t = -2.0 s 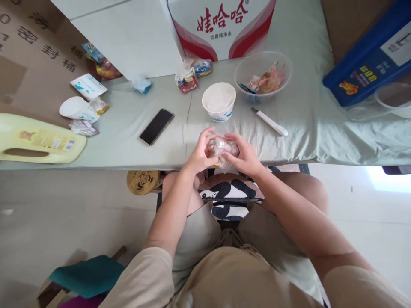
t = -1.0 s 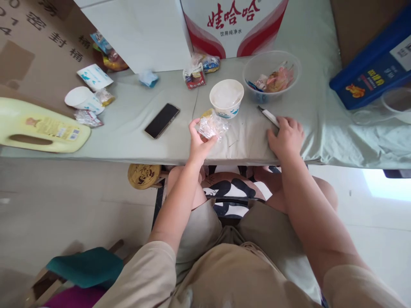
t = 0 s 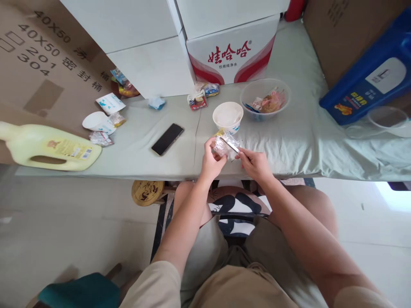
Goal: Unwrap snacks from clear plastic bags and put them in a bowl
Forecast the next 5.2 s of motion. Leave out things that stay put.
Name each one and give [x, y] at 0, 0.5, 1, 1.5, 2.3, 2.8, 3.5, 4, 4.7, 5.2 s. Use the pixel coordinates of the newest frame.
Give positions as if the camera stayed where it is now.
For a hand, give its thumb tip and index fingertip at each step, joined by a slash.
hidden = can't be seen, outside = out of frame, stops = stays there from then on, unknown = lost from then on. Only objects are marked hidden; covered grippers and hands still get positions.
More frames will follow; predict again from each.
clear plastic bag: [226, 145] [209, 145] [223, 152] [223, 151] [218, 163] [222, 164] [220, 157] [222, 162] [229, 171] [223, 160]
yellow snack packet: [222, 139] [205, 140] [228, 154] [223, 153] [218, 155] [235, 159] [256, 92] stops
white utility knife: [232, 147] [255, 142] [265, 144] stops
left hand: [230, 155]/[215, 139] [209, 149]/[198, 142] [210, 150]/[204, 140] [206, 147]/[201, 142] [193, 149]/[192, 148] [221, 150]/[219, 153] [214, 150]/[214, 153] [217, 156]/[215, 158] [212, 149]/[210, 153] [205, 164]/[202, 155]
right hand: [239, 153]/[234, 159] [262, 147]/[258, 144] [238, 158]/[235, 144] [247, 152]/[246, 141] [243, 167]/[238, 164] [240, 163]/[231, 152] [259, 132]/[257, 114] [253, 165]/[249, 166] [262, 170]/[261, 172] [255, 177]/[253, 177]

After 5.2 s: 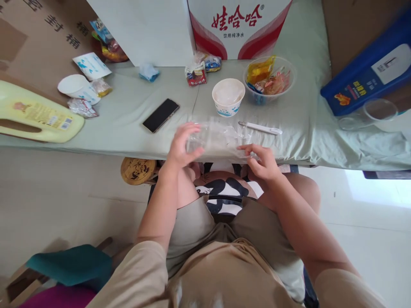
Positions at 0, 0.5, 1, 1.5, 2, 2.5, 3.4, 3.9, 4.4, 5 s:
clear plastic bag: [218, 139] [222, 136] [222, 136] [222, 139] [222, 140] [221, 142] [206, 163] [225, 137] [224, 129] [222, 151]
left hand: [199, 141]/[197, 132] [194, 144]/[194, 146] [191, 144]/[187, 144] [188, 132]/[186, 136] [192, 132]/[191, 136] [198, 138]/[193, 132] [195, 146]/[200, 129] [215, 142]/[208, 124] [214, 146]/[215, 133] [215, 148]/[211, 149]
right hand: [247, 158]/[246, 158] [247, 160]/[245, 160] [257, 151]/[256, 153] [264, 137]/[259, 140] [259, 140]/[257, 134] [255, 148]/[251, 129] [219, 180]/[225, 176] [231, 142]/[238, 145] [235, 145]/[236, 131] [237, 150]/[237, 151]

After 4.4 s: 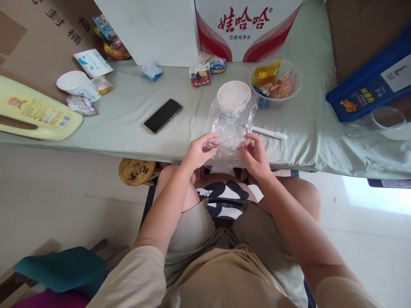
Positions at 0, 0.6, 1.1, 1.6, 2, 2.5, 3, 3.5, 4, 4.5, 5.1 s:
clear plastic bag: [229, 133] [227, 155] [226, 151] [231, 152] [237, 140] [243, 141] [217, 81] [234, 104] hidden hidden hidden
clear plastic bag: [200, 74] [200, 74] [200, 74] [200, 74] [200, 74] [200, 74] [200, 74] [200, 74] [200, 74] [198, 70] [188, 67]
red and white snack packet: [200, 79] [200, 79] [200, 79] [200, 79] [200, 79] [200, 79] [200, 79] [200, 79] [200, 79] [200, 75] [188, 69]
left hand: [218, 150]/[219, 137] [219, 152]/[215, 153] [220, 144]/[218, 141] [213, 142]/[212, 144] [209, 134]/[201, 133] [243, 139]/[238, 138] [220, 86]/[218, 81] [237, 101]/[239, 98] [231, 108]/[235, 102] [198, 82]/[194, 71] [187, 78]/[184, 65]
right hand: [240, 149]/[241, 136] [242, 155]/[242, 155] [238, 148]/[241, 148] [255, 144]/[247, 149] [246, 143]/[253, 135] [250, 142]/[252, 136] [255, 139]/[253, 138] [251, 141]/[247, 144] [248, 141]/[243, 144] [237, 143]/[232, 147] [233, 143]/[228, 145]

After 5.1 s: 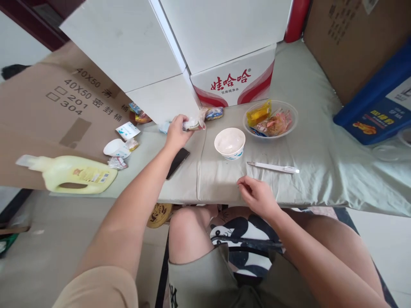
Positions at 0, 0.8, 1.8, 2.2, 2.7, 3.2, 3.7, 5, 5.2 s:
white utility knife: [274, 168] [274, 168] [274, 168] [266, 165] [252, 159] [261, 171] [283, 164] stops
clear plastic bag: [192, 123] [228, 160] [238, 162] [218, 153] [230, 158] [227, 159] [234, 165] [238, 179] [236, 177]
red and white snack packet: [192, 125] [226, 164] [236, 164] [216, 155] [227, 160] [225, 160] [236, 168] [241, 166] [242, 165]
left hand: [191, 133]/[188, 124] [225, 167]/[221, 158] [238, 167]/[230, 152] [221, 155]/[211, 147] [233, 166]/[223, 149] [227, 166]/[216, 151] [228, 158]/[226, 158] [228, 190]/[228, 189] [224, 173]/[222, 165]
right hand: [240, 186]/[236, 188] [231, 167]/[230, 156] [240, 166]/[247, 161] [276, 168]/[273, 155] [262, 169]/[257, 173] [272, 176]/[268, 174] [249, 177]/[244, 158] [263, 186]/[256, 181] [260, 174]/[255, 165]

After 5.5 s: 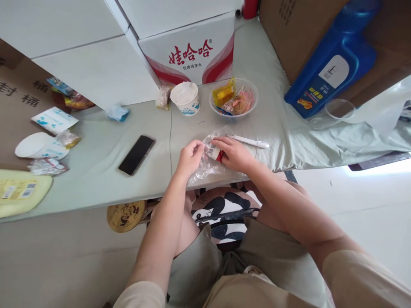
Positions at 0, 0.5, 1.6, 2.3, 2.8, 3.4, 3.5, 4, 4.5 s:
clear plastic bag: [209, 161] [207, 156] [205, 156] [195, 149] [199, 152] [201, 164] [199, 164] [203, 169] [205, 171]
red and white snack packet: [215, 152] [235, 126] [234, 103] stops
left hand: [206, 147]/[204, 150] [188, 142]/[189, 147] [194, 163]/[191, 159] [157, 162]/[152, 169] [174, 164]/[166, 168] [174, 176]/[167, 183] [152, 167]/[158, 175] [177, 157]/[174, 153] [188, 195]/[187, 174]
right hand: [222, 155]/[207, 143] [236, 126]/[230, 117] [225, 171]/[220, 166] [232, 154]/[231, 152] [234, 155]/[233, 156] [228, 167]/[231, 170] [230, 162]/[231, 166] [233, 187]/[240, 192] [230, 167]/[232, 173]

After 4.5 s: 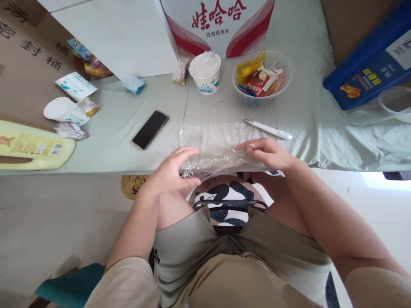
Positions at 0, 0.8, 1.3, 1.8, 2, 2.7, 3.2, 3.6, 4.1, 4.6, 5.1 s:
clear plastic bag: [217, 154] [220, 144] [214, 148] [216, 149] [219, 150] [244, 141] [242, 148] [237, 140] [229, 141] [241, 154] [239, 137]
left hand: [197, 174]/[198, 154] [182, 139]/[180, 147] [176, 139]/[177, 144] [196, 130]/[195, 133] [214, 121]/[210, 127] [234, 126]/[236, 128] [224, 136]/[221, 141] [228, 134]/[221, 135] [225, 133]/[216, 117] [243, 142]/[236, 135] [229, 131]/[223, 128]
right hand: [245, 153]/[245, 160] [259, 130]/[258, 133] [254, 135]/[249, 125] [253, 163]/[235, 155] [248, 161]/[243, 140] [246, 145]/[248, 145] [256, 144]/[256, 150] [259, 134]/[256, 131] [258, 139]/[249, 137] [246, 150]/[247, 154] [248, 134]/[250, 138]

